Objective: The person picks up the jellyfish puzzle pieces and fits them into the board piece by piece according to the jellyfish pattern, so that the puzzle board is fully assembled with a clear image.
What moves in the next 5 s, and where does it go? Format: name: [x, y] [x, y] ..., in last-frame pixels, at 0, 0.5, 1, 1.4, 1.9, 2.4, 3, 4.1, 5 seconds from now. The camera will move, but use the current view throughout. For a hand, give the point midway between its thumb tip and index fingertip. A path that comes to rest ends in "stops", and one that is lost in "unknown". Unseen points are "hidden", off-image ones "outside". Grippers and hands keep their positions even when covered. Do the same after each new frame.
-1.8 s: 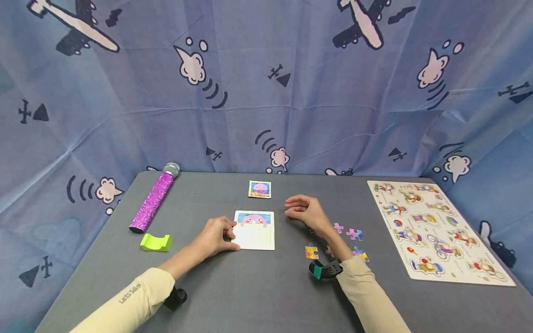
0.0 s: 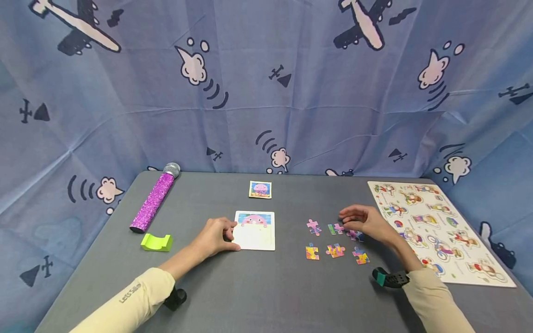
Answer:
green and pink puzzle piece: [336, 228] [336, 228] [336, 229] [338, 227] [337, 222] [332, 221] [322, 219] [289, 220] [261, 224]
right hand: [350, 218] [349, 225] [348, 226] [349, 224] [349, 220] [345, 219] [334, 218] [302, 218] [274, 222]

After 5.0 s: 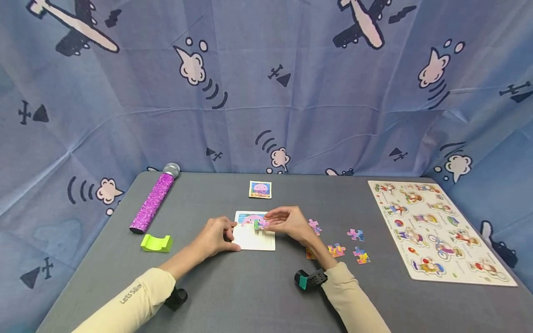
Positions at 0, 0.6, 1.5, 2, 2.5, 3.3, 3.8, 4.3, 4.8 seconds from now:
green and pink puzzle piece: [261, 224] [248, 225] [244, 227] stops
right hand: [274, 223] [261, 223] [255, 226] stops

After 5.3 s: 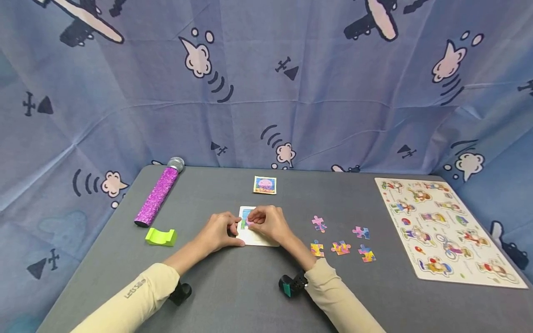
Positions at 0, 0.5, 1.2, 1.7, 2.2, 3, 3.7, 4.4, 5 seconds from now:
right hand: [258, 222] [257, 223] [258, 223] [259, 222] [258, 222] [274, 220] [313, 215] [333, 221] [332, 219]

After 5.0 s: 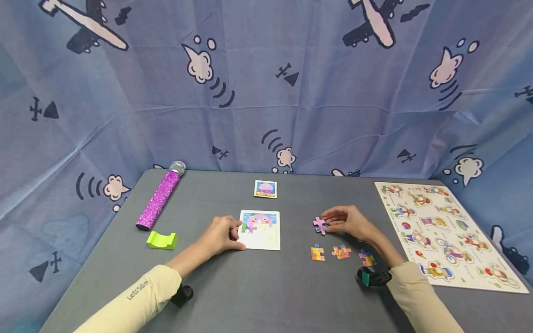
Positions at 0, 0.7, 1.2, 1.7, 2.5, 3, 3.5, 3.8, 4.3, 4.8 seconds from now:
pink puzzle piece: [320, 225] [321, 224] [320, 223] [312, 222] [292, 225] [276, 228] [265, 224] [261, 223] [259, 225] [258, 228]
right hand: [332, 223] [333, 223] [333, 223] [325, 222] [306, 226] [288, 228] [279, 224] [276, 224] [273, 225] [271, 228]

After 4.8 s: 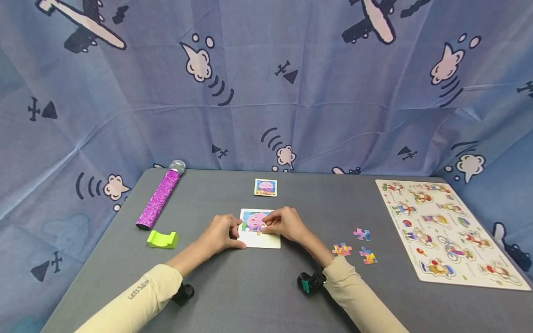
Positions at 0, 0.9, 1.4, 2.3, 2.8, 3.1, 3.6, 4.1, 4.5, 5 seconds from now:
right hand: [271, 226] [269, 225] [270, 223] [296, 215] [320, 211] [337, 211] [361, 216] [376, 229] [376, 233] [371, 230]

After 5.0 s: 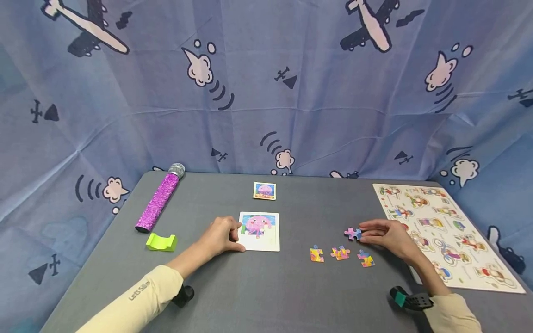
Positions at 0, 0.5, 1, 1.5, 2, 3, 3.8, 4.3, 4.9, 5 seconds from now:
pink and blue puzzle piece: [353, 234] [342, 232] [328, 228] [314, 225] [300, 225] [280, 228] [269, 228] stops
right hand: [369, 232] [357, 230] [343, 227] [329, 225] [315, 224] [294, 226] [282, 227] stops

